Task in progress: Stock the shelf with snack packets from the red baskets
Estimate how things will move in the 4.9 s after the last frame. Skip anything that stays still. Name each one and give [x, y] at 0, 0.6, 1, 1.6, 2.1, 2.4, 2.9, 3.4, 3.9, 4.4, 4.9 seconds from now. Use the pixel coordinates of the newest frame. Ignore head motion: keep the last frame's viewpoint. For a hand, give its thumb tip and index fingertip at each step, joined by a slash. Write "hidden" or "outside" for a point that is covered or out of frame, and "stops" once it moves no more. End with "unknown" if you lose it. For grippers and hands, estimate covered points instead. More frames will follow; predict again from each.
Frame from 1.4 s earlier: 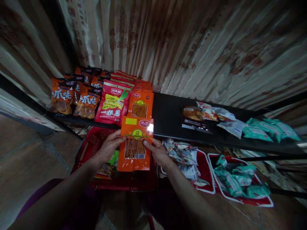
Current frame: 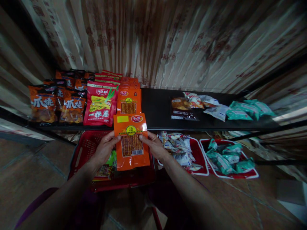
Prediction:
orange snack stick packet: [131, 142] [132, 143] [134, 142] [134, 144] [126, 131] [130, 138] [137, 132] [127, 144] [123, 143] [127, 137] [129, 139]
left hand: [122, 136]/[124, 131] [122, 139]/[124, 134] [124, 141]/[126, 135] [127, 141]/[129, 136] [123, 133]/[126, 128] [131, 147]/[131, 129] [127, 143]/[136, 138] [109, 126]/[112, 124] [107, 125]/[110, 125] [115, 132]/[117, 129] [120, 133]/[122, 131]
right hand: [140, 137]/[137, 133] [142, 135]/[138, 132] [142, 134]/[139, 130] [142, 134]/[138, 130] [140, 137]/[138, 125] [132, 166]/[131, 130] [139, 143]/[138, 134] [135, 148]/[131, 144] [134, 148]/[130, 145] [136, 143]/[132, 139] [143, 133]/[139, 132]

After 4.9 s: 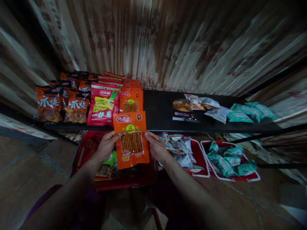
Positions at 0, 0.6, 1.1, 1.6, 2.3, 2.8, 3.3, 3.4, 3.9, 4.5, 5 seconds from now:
orange snack stick packet: [131, 140] [138, 134] [140, 131] [133, 120] [136, 120] [135, 120] [130, 126] [129, 128] [129, 132] [123, 132] [134, 142]
left hand: [123, 134]/[125, 132] [129, 142]/[131, 138] [134, 144]/[135, 139] [128, 137]/[129, 132] [132, 135]/[133, 130] [132, 135]/[132, 130] [129, 137]/[122, 120] [128, 138]/[126, 122] [114, 130]/[129, 128] [116, 131]/[124, 129] [127, 138]/[134, 138]
right hand: [145, 135]/[142, 133] [150, 130]/[149, 130] [153, 128]/[151, 128] [141, 139]/[139, 134] [144, 136]/[141, 132] [145, 135]/[141, 132] [140, 145]/[136, 136] [137, 150]/[133, 138] [132, 156]/[128, 140] [139, 151]/[137, 135] [148, 136]/[155, 120]

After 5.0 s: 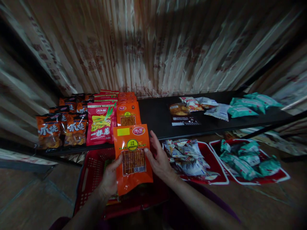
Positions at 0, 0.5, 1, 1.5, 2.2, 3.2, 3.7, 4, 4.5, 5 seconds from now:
orange snack stick packet: [133, 158] [142, 159] [144, 156] [134, 146] [128, 138] [136, 133] [129, 126] [129, 122] stops
left hand: [125, 155]/[134, 152] [127, 152]/[131, 146] [137, 162]/[139, 156] [127, 152]/[129, 146] [127, 156]/[131, 144] [126, 144]/[128, 136] [120, 136]/[123, 131] [122, 134]/[126, 128] stops
right hand: [146, 149]/[151, 131] [151, 144]/[151, 132] [155, 140]/[155, 131] [149, 145]/[151, 132] [136, 162]/[137, 139] [141, 138]/[140, 139] [136, 132]/[137, 126] [135, 127]/[136, 121] [134, 127]/[135, 121] [136, 127]/[140, 118]

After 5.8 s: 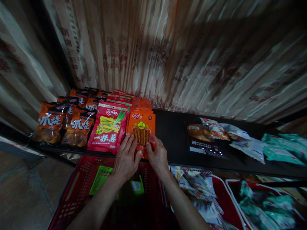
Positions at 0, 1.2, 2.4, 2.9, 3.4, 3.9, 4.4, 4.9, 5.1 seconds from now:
left hand: [139, 151]/[137, 141] [141, 152]/[140, 140] [144, 150]/[143, 137] [144, 149]/[143, 137] [144, 149]/[143, 137] [145, 149]/[144, 137] stops
right hand: [150, 142]/[149, 133] [148, 144]/[147, 135] [145, 102]/[144, 103] [144, 103]/[143, 104] [144, 101]/[145, 103] [142, 104]/[143, 104] [143, 102]/[143, 101] stops

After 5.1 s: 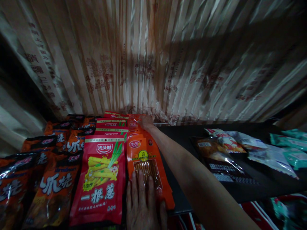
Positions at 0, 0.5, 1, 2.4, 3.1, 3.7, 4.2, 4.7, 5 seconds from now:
right hand: [138, 121]/[139, 121] [136, 128]/[135, 128] [136, 127]/[136, 128] [133, 131]/[134, 129] [133, 128]/[135, 129] [133, 128]/[129, 128] [133, 131]/[131, 132] [133, 134]/[131, 137] [134, 131]/[132, 133]

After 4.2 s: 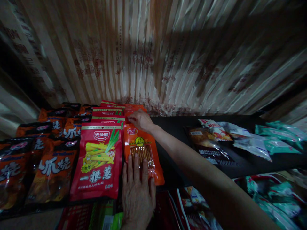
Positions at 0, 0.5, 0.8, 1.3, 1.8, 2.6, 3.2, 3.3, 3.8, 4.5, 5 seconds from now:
left hand: [151, 177]/[146, 160] [151, 177]/[146, 161] [151, 175]/[145, 160] [149, 175]/[145, 161] [149, 176]/[145, 161] [148, 182]/[142, 165] [133, 189]/[137, 167] [132, 189]/[136, 167] [138, 185]/[138, 169] [140, 184]/[138, 168] [137, 185]/[138, 169]
right hand: [130, 120]/[128, 121] [130, 123]/[128, 125] [131, 120]/[130, 122] [129, 121]/[128, 121] [127, 129]/[126, 122] [155, 144]/[158, 134] [149, 151]/[149, 140] [148, 149]/[150, 138] [147, 143]/[150, 132] stops

